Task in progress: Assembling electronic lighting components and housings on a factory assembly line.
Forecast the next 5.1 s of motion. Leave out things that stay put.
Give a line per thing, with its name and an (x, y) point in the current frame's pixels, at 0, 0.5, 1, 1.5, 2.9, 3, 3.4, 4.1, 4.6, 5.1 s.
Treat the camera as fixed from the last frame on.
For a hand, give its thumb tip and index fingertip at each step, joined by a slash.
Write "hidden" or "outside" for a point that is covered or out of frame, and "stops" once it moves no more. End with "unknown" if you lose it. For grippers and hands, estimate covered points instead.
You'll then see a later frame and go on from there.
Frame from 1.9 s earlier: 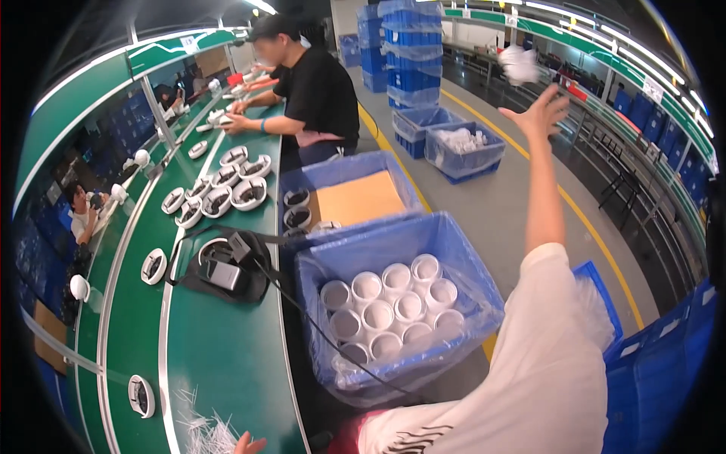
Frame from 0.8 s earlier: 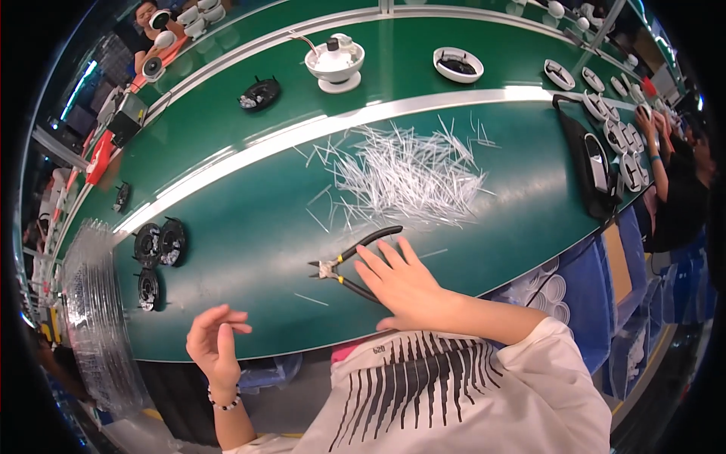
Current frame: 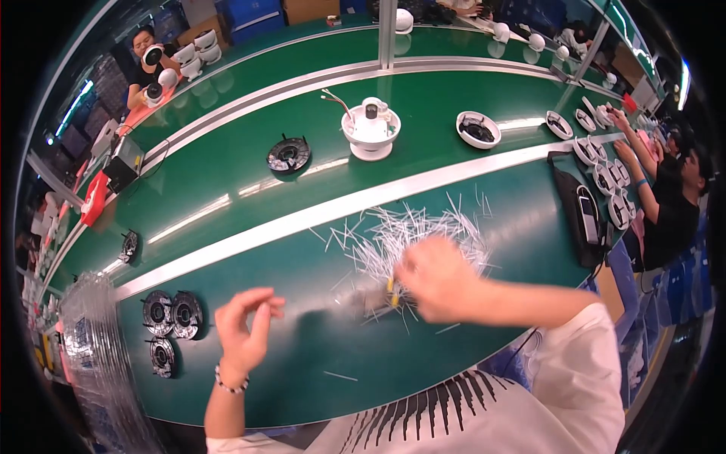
black-handled cutting pliers: (388, 295) (366, 102) (388, 98) (422, 98) (456, 362) (457, 365) (472, 366) (335, 360) (364, 357) (364, 357)
black round lamp board: (288, 155) (288, 155) (288, 155) (313, 151) (235, 304) stops
black round lamp board: (129, 245) (129, 245) (129, 245) (129, 245) (182, 242) (184, 242) (207, 237) (224, 281) stops
stack of white plastic rings: (525, 398) (525, 398) (525, 398) (525, 398) (525, 398) (525, 398) (525, 398) (525, 398) (525, 398) (505, 405)
left hand: (265, 303)/(269, 289) (356, 135)/(347, 136) (369, 125)/(368, 132) (337, 172)/(331, 163) (190, 243)/(193, 240) (193, 245)/(197, 242) (212, 245)/(206, 246) (284, 333)/(277, 311) (387, 382)/(389, 376) (361, 362)/(377, 349)
right hand: (421, 288)/(403, 270) (376, 96)/(376, 92) (405, 92)/(402, 91) (457, 95)/(430, 71) (451, 373)/(445, 346) (452, 374)/(445, 347) (465, 378)/(459, 353) (351, 380)/(341, 353) (555, 355)/(565, 346) (494, 409)/(497, 404)

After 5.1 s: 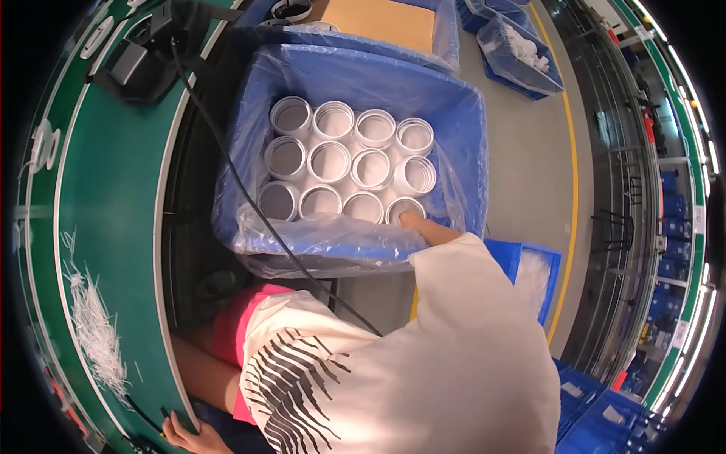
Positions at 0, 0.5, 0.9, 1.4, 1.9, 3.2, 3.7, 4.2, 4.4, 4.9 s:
stack of white plastic rings: (405, 212) (386, 214) (409, 204) (63, 106) (67, 112) hidden hidden (52, 131) stops
stack of white plastic rings: (416, 175) (416, 175) (416, 175) hidden hidden (397, 187) (430, 153) (54, 169) (85, 124) (81, 127)
left hand: (187, 421)/(168, 415) (182, 425)/(168, 423) (185, 427)/(172, 419) (212, 424)/(192, 413) (212, 425)/(193, 413) (185, 436)/(167, 422) (192, 427)/(172, 411) (201, 423)/(190, 412) stops
right hand: (397, 229)/(396, 220) (374, 236)/(377, 232) (415, 230)/(411, 211) (140, 52)/(140, 44) (98, 88)/(126, 66) (385, 205)/(391, 195) (431, 145)/(432, 120) (108, 95)/(114, 100) (122, 79)/(126, 85) (125, 72)/(133, 63)

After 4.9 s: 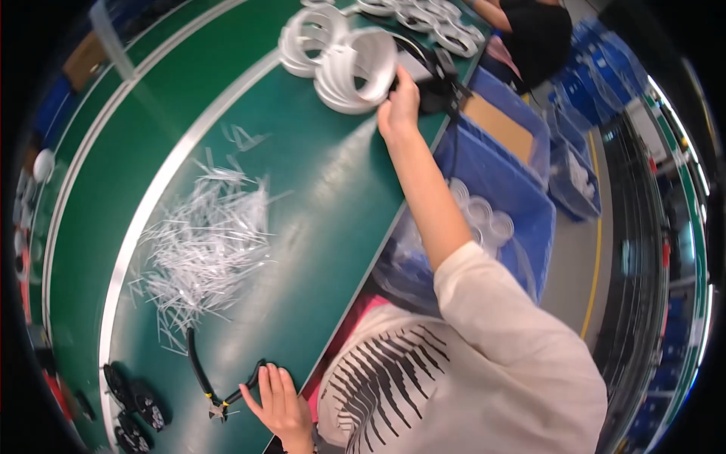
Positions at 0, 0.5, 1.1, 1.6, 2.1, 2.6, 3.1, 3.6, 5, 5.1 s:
stack of white plastic rings: hidden (500, 224) (486, 225) (502, 234) (451, 105) (405, 113) stops
stack of white plastic rings: (456, 263) (456, 263) (456, 263) (456, 263) (456, 263) (456, 263) (456, 263) (447, 272) (257, 67) (271, 68)
left hand: (283, 386)/(280, 371) (265, 397)/(261, 367) (249, 404)/(242, 373) (268, 401)/(260, 370) (279, 394)/(269, 367) (283, 399)/(274, 369) (267, 390)/(262, 365) (259, 394)/(255, 367) (290, 382)/(282, 364) (291, 384)/(283, 366)
right hand: (401, 68)/(396, 64) (504, 219)/(514, 212) (473, 242)/(478, 229) (486, 234)/(499, 226) (502, 127)/(470, 116) (451, 126)/(451, 122) (510, 188)/(506, 179) (434, 285)/(438, 278) (294, 57)/(280, 59) (297, 61)/(283, 63)

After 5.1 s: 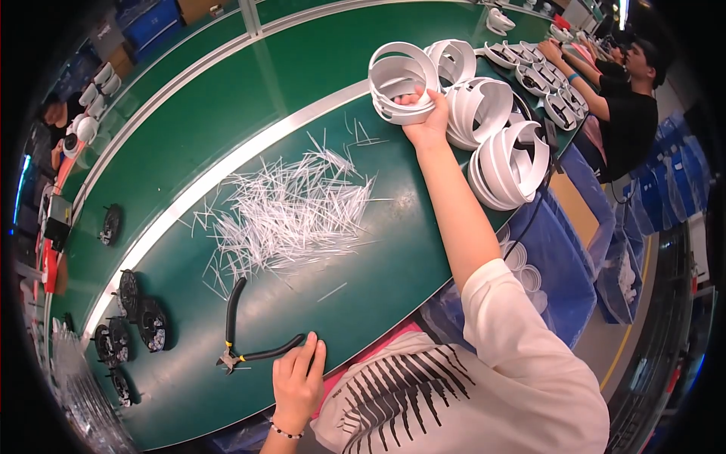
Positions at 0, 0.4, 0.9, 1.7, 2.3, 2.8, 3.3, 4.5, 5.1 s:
stack of white plastic rings: (512, 297) (512, 297) (512, 297) (512, 297) (512, 297) (512, 297) (507, 300) (493, 308) (557, 309)
left hand: (315, 364)/(318, 346) (307, 367)/(316, 342) (283, 361)/(298, 335) (268, 362)/(284, 335) (277, 362)/(292, 337) (270, 363)/(284, 337) (273, 361)/(285, 338) (294, 370)/(300, 342) (270, 273)/(264, 262)
right hand: (428, 86)/(415, 82) (407, 115)/(422, 105) (522, 315)/(527, 308) (492, 315)/(490, 319) (510, 307)/(512, 297) (518, 295)/(524, 290) (516, 300)/(523, 305) (477, 321)/(480, 316) (548, 306)/(557, 302)

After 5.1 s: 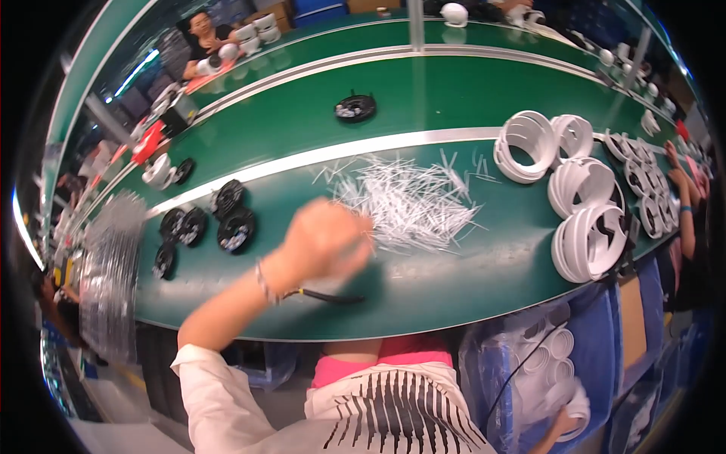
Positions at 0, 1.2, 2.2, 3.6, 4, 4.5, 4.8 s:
black round lamp board: (355, 109) (335, 110) (243, 282) (217, 286) (212, 279) (208, 279) (204, 279)
stack of white plastic rings: (571, 409) (546, 231) (525, 220) (520, 202) (525, 197) stops
left hand: (364, 240)/(365, 228) (305, 132)/(325, 113) (220, 289)/(227, 277) (199, 309)/(198, 287) (196, 300)/(193, 279) (201, 302)/(181, 285) (198, 302)/(181, 284)
right hand: (563, 404)/(573, 404) (540, 248)/(544, 233) (544, 202)/(581, 172) (520, 177)/(503, 166) (545, 162)/(522, 118) (586, 242)/(615, 225) (560, 259)/(577, 248)

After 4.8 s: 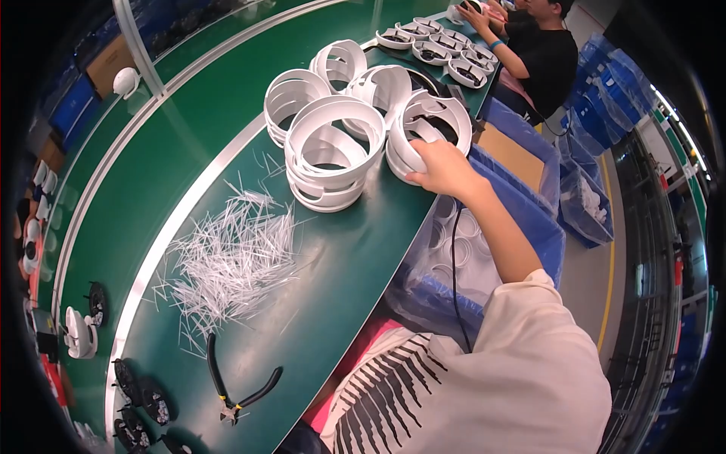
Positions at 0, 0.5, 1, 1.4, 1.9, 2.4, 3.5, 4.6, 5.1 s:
black round lamp board: (98, 304) (98, 304) (98, 304) (111, 271) outside hidden hidden outside outside
stack of white plastic rings: hidden hidden hidden hidden hidden (492, 228) (484, 251) (412, 214) (405, 205)
left hand: outside outside (113, 334)/(97, 309) (122, 281)/(122, 278) outside outside (369, 287)/(366, 255) (356, 287)/(306, 254) (326, 362)/(291, 339)
right hand: (408, 175)/(417, 152) (407, 192)/(414, 147) (361, 345)/(340, 317) (338, 345)/(327, 326) (341, 350)/(327, 342) (473, 266)/(482, 246) (474, 263)/(476, 256) (439, 224)/(422, 207) (433, 210)/(460, 188)

